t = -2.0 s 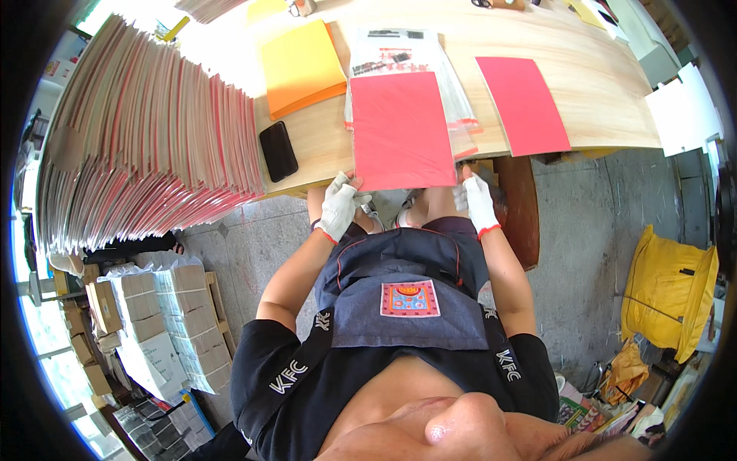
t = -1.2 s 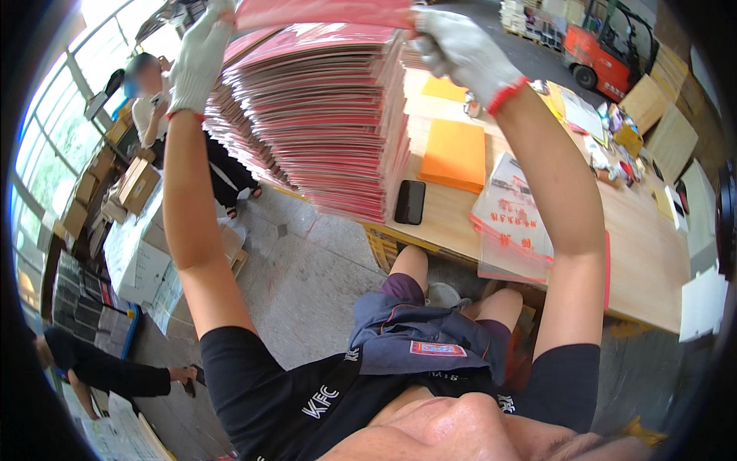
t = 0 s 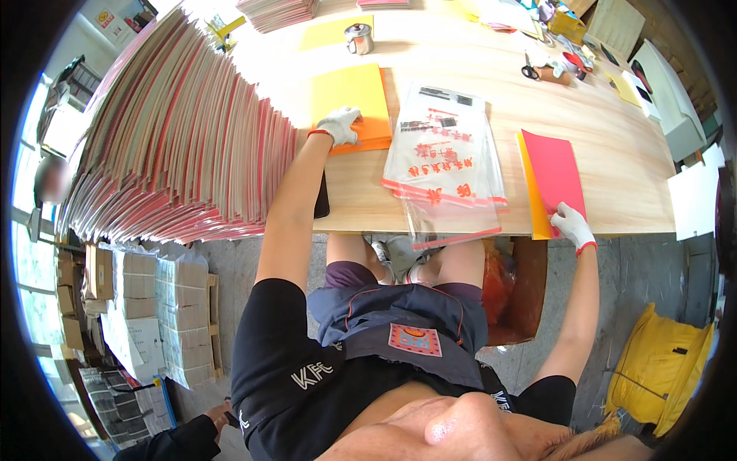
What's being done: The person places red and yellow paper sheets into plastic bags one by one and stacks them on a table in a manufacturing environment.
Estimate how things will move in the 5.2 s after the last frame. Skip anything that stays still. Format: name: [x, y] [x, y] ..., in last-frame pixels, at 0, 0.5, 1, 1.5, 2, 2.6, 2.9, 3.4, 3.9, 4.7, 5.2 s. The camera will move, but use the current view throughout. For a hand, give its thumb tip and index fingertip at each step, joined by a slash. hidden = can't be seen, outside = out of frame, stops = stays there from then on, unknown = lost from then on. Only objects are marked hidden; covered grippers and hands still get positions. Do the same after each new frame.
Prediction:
red and yellow paper sheets: [553, 182] [564, 186] [586, 158] [557, 184] [556, 185] [558, 184] [560, 186] [548, 212] [517, 186] [484, 272] [484, 261]
orange paper sheet: [350, 104] [401, 80] [546, 185] [530, 189] [530, 190] [532, 179] [537, 177] [522, 225] [494, 221] hidden hidden
clear plastic bag: [444, 173] [444, 173] [444, 173] [444, 173] [444, 173] [444, 173] [444, 173] [444, 173] [444, 173] [447, 154] [447, 155]
left hand: [357, 142]/[359, 120] [404, 87]/[406, 75] [558, 256]/[560, 243] [438, 210]/[444, 189] [407, 212]/[410, 190] [411, 211]/[410, 192] [414, 212]/[415, 191] [430, 207]/[439, 181] [444, 166]/[435, 127] [428, 210]/[429, 193] [412, 199]/[420, 192]
right hand: [553, 218]/[558, 217] [566, 217]/[569, 204] [580, 213]/[581, 201] [541, 224]/[545, 216] [543, 223]/[547, 220] [542, 223]/[547, 207] [555, 234]/[557, 219] [567, 258]/[572, 247] [558, 235]/[567, 215] [540, 298]/[537, 278] [524, 306]/[524, 291]

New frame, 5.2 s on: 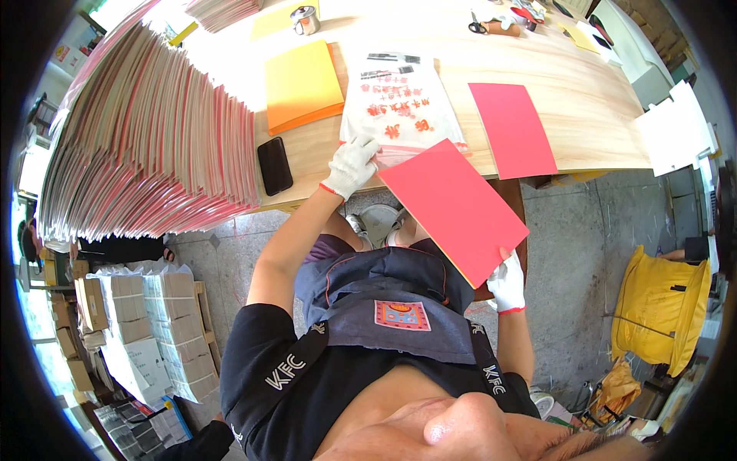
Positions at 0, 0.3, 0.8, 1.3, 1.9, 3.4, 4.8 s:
red and yellow paper sheets: [455, 210] [453, 199] [440, 191] [411, 141] [406, 132] [393, 149] [63, 120]
clear plastic bag: [398, 111] [397, 107] [398, 102] [413, 145] [407, 138] [393, 149] [65, 117]
left hand: [370, 158]/[378, 150] [372, 151]/[387, 141] [410, 161]/[396, 148] [415, 210]/[420, 205] [369, 195]/[374, 199] [351, 193]/[353, 181] [39, 197]/[44, 159]
right hand: [504, 247]/[501, 233] [497, 240]/[496, 225] [476, 244]/[476, 229] [443, 206]/[435, 192] [383, 201]/[384, 193] [443, 201]/[444, 208] [101, 44]/[113, 66]

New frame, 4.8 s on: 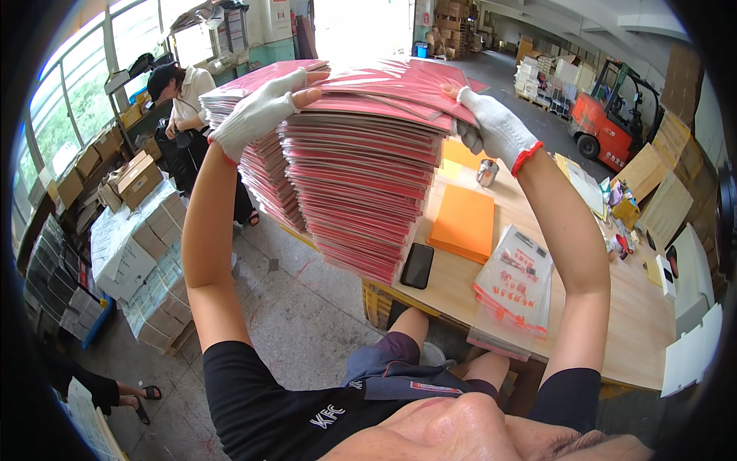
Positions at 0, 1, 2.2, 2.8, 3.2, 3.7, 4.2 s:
red and yellow paper sheets: [593, 317] [593, 317] [581, 331] [614, 304] [580, 331] stops
orange paper sheet: [464, 221] [464, 221] [468, 222] [571, 324] [553, 322] stops
left hand: [317, 89]/[321, 70] [323, 240]/[317, 196] [457, 219]/[454, 217] [571, 367]/[573, 363] [493, 349]/[501, 332] [493, 333]/[505, 316] [493, 333]/[502, 316]
right hand: [454, 85]/[444, 109] [542, 211]/[528, 198] [571, 355]/[574, 348] [600, 352]/[607, 341] [548, 361]/[557, 353] [560, 358]/[564, 355] [558, 359]/[563, 354]

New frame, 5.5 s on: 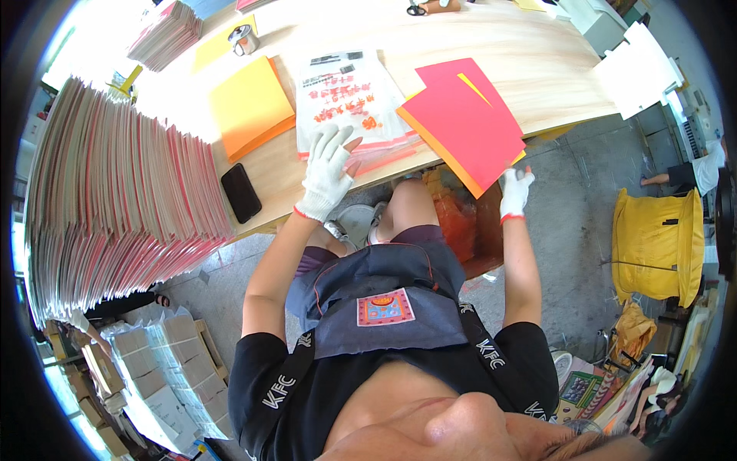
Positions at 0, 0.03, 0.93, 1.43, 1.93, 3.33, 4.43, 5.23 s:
red and yellow paper sheets: [464, 133] [465, 133] [384, 142] [419, 217] [424, 206] [414, 183] [359, 136] [366, 141]
clear plastic bag: [351, 111] [351, 111] [351, 111] [350, 110] [350, 109] [345, 106] [361, 141] [367, 147]
left hand: [358, 162]/[360, 140] [360, 161]/[363, 137] [333, 149]/[328, 141] [339, 171]/[337, 153] [328, 170]/[332, 158] [325, 163]/[328, 143] [373, 205]/[381, 204] [338, 218]/[338, 214]
right hand: [502, 164]/[513, 159] [506, 165]/[511, 161] [438, 148]/[450, 121] [487, 215]/[476, 199] [484, 224]/[476, 209] [470, 214]/[466, 200] [398, 194]/[387, 190] [506, 196]/[498, 196]

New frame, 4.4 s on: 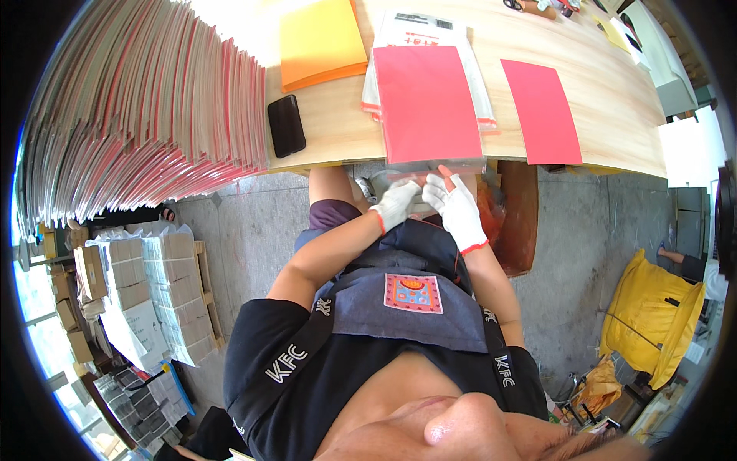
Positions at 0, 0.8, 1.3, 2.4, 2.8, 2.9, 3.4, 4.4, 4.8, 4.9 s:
red and yellow paper sheets: [427, 105] [432, 112] [424, 114] hidden hidden [63, 75] hidden hidden hidden hidden
clear plastic bag: [427, 111] [432, 119] [424, 114] hidden hidden [62, 75] hidden hidden hidden hidden
red and yellow paper sheets: [542, 112] [542, 112] [542, 112] [542, 112] [542, 112] [542, 112] [542, 112] [545, 109] [593, 109] [609, 108]
orange paper sheet: [321, 41] [321, 41] [321, 41] [321, 41] [321, 41] [321, 41] [321, 41] [317, 37] [519, 39] [540, 86]
left hand: [419, 178]/[427, 179] [380, 181]/[381, 176] [382, 173]/[380, 165] unknown
right hand: [450, 176]/[440, 168] [545, 214]/[538, 211] [470, 174]/[476, 165] [445, 137]/[450, 124] [445, 138]/[447, 126] [446, 139]/[448, 127] [459, 124]/[463, 110] [548, 145]/[550, 134] [595, 159]/[600, 151] [608, 160]/[613, 149]

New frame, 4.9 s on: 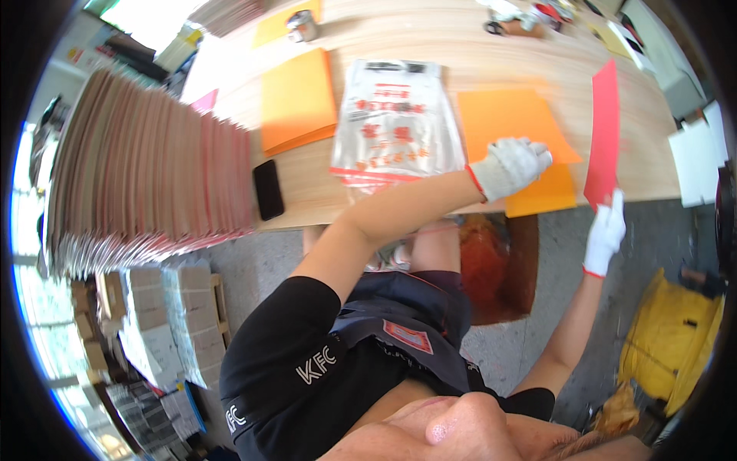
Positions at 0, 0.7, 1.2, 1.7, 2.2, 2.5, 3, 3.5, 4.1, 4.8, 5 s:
red and yellow paper sheets: [603, 136] [533, 165] [541, 157] [464, 128] [423, 171] [433, 177] [469, 261] [454, 248] [449, 229] [416, 239] [413, 241]
orange paper sheet: [515, 127] [494, 156] [501, 148] [355, 81] hidden hidden hidden hidden hidden hidden hidden
left hand: [534, 171]/[539, 159] [399, 200]/[406, 175] [413, 196]/[422, 167] [367, 137]/[352, 99] [365, 166]/[361, 155] [372, 167]/[371, 158] [391, 184]/[390, 162] [374, 188]/[378, 181] [369, 181]/[385, 171] [416, 208]/[427, 202] [411, 209]/[422, 203]
right hand: [602, 200]/[610, 185] [557, 217]/[558, 210] [562, 193]/[563, 184] [525, 176]/[528, 172] [479, 184]/[486, 170] [493, 219]/[495, 211] [531, 297]/[526, 275] [514, 284]/[510, 265] [490, 278]/[492, 260] [450, 298]/[451, 283] [442, 300]/[442, 288]

